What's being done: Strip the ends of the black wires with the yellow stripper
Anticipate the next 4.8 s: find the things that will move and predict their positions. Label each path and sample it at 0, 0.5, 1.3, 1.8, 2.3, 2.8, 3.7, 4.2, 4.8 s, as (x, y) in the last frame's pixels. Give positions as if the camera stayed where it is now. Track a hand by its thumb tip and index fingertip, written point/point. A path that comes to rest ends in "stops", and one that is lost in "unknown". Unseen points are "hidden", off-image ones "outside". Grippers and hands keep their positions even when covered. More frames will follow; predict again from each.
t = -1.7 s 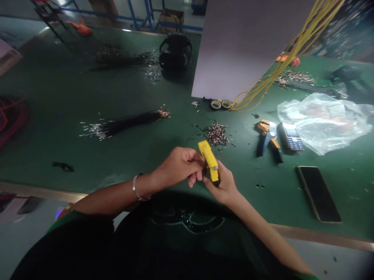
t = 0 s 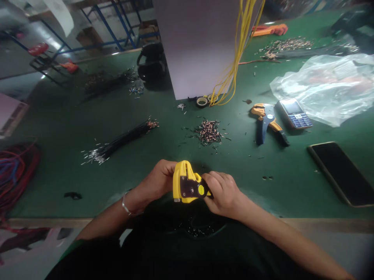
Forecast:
yellow wire stripper: (190, 184) (192, 176) (194, 167) (189, 170) (188, 172) stops
left hand: (197, 184)/(188, 187) (193, 176)/(188, 186) (191, 173)/(188, 177) (186, 178)/(183, 183) (186, 181)/(182, 185) (185, 182)/(182, 186) (184, 183)/(183, 183) (183, 179)/(180, 182) (184, 181)/(186, 182)
right hand: (208, 189)/(200, 183) (205, 189)/(199, 182) (198, 185)/(198, 183) (205, 181)/(199, 174) (206, 182)/(199, 174) (207, 182)/(199, 175) (204, 182)/(198, 175) stops

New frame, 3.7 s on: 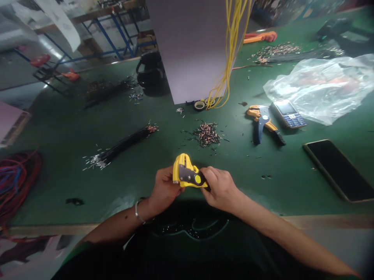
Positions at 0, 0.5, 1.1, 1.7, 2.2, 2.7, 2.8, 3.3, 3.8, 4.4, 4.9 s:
yellow wire stripper: (189, 173) (188, 172) (188, 174) (214, 148) (211, 150) (212, 151) (213, 151) (209, 152) (209, 154) (198, 164) (197, 172)
thin black wire: hidden hidden hidden (185, 172) (186, 167) (189, 160) (189, 160) (190, 157) (194, 159) hidden hidden
left hand: (185, 184)/(184, 184) (184, 180)/(181, 184) (185, 183)/(187, 183) (185, 174)/(184, 179) (187, 168)/(186, 171) (190, 163)/(189, 162) (191, 161)/(189, 163) (191, 157)/(190, 160) (195, 160)/(194, 164) (198, 169)/(197, 173) (203, 172)/(198, 176)
right hand: (205, 183)/(199, 176) (206, 180)/(201, 177) (205, 180)/(200, 176) (215, 168)/(213, 161) (209, 169)/(207, 161) (214, 177)/(202, 159) (215, 178)/(201, 159) (212, 181)/(199, 162) (210, 181)/(200, 165) (209, 179)/(200, 157) (211, 178)/(203, 158)

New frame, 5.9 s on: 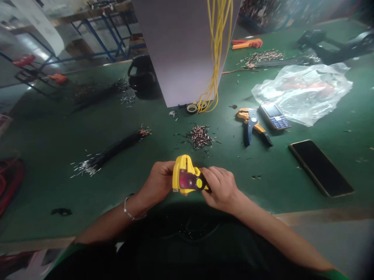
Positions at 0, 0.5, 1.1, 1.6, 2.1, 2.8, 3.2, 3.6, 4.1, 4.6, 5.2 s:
yellow wire stripper: (188, 177) (193, 169) (199, 158) (202, 159) (204, 160) (199, 164) (200, 165) (200, 165) (203, 164) (204, 160) (200, 162)
thin black wire: hidden hidden (185, 162) (187, 165) (173, 151) (178, 155) stops
left hand: (195, 180)/(189, 183) (191, 174)/(189, 177) (188, 162)/(188, 166) (187, 165)/(188, 164) (174, 152)/(173, 151) (178, 155)/(179, 157) (179, 156)/(179, 157) (179, 157)/(179, 158) (179, 156)/(179, 157) (177, 155)/(176, 155) (178, 154)/(176, 153)
right hand: (205, 184)/(197, 174) (202, 181)/(198, 176) (198, 180)/(196, 172) (201, 184)/(195, 172) (203, 188)/(194, 172) (200, 193)/(191, 179) (198, 191)/(194, 181) (197, 192)/(197, 185) (197, 189)/(199, 184) (200, 188)/(196, 178) (198, 190)/(192, 175)

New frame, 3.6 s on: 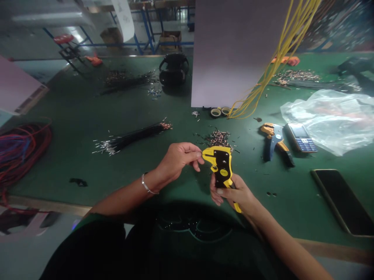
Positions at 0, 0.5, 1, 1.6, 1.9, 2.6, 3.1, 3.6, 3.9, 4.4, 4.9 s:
yellow wire stripper: (222, 167) (225, 167) (228, 163) (222, 164) (222, 166) (223, 168) (223, 169) (223, 170) (223, 171) (223, 172) (231, 163)
right hand: (216, 192)/(215, 186) (216, 189)/(217, 186) (219, 189)/(215, 179) (216, 190)/(210, 175) (221, 195)/(211, 179) (223, 198)/(213, 185) (221, 198)/(213, 187) (221, 198)/(216, 191) (219, 198)/(217, 193) (218, 197)/(218, 193) (226, 194)/(219, 182)

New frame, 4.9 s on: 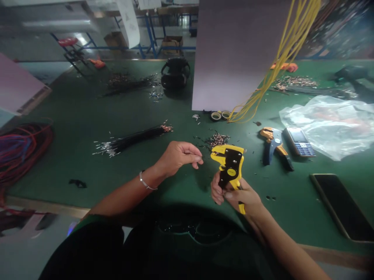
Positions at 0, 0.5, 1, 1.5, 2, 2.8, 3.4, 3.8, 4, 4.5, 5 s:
yellow wire stripper: (231, 166) (227, 165) (232, 152) (230, 151) (232, 152) (230, 153) (219, 158) (218, 158) (217, 159) (210, 168) (211, 170)
thin black wire: (202, 159) (204, 157) (211, 172) (213, 173) (213, 170) (208, 164) (208, 159) (207, 161) (207, 162) hidden hidden
left hand: (203, 160)/(201, 157) (206, 157)/(204, 158) (212, 171)/(209, 174) (214, 175)/(213, 178) (216, 170)/(213, 178) (209, 163)/(207, 169) (208, 157)/(204, 164) (209, 160)/(206, 166) (209, 161)/(208, 166) (214, 167)/(208, 170) (216, 170)/(209, 173)
right hand: (227, 197)/(219, 185) (221, 191)/(215, 176) (215, 174)/(218, 162) (214, 173)/(215, 166) (215, 172)/(217, 167) (215, 176)/(217, 168) (209, 183)/(208, 168) (208, 181)/(212, 173) (209, 179)/(210, 171) (214, 182)/(212, 165) (213, 182)/(212, 168)

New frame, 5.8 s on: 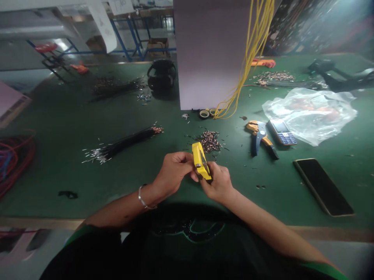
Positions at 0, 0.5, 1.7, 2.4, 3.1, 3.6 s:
yellow wire stripper: (201, 162) (201, 158) (216, 148) (217, 148) (217, 149) (215, 152)
left hand: (197, 167)/(198, 167) (199, 160)/(199, 161) (190, 131)/(189, 131) (188, 122)/(186, 112) (175, 108)/(180, 105) (138, 131)/(141, 130)
right hand: (203, 175)/(203, 172) (202, 173)/(203, 171) (209, 166)/(209, 157) (209, 167)/(208, 157) (208, 167)/(208, 157) (206, 170)/(206, 160)

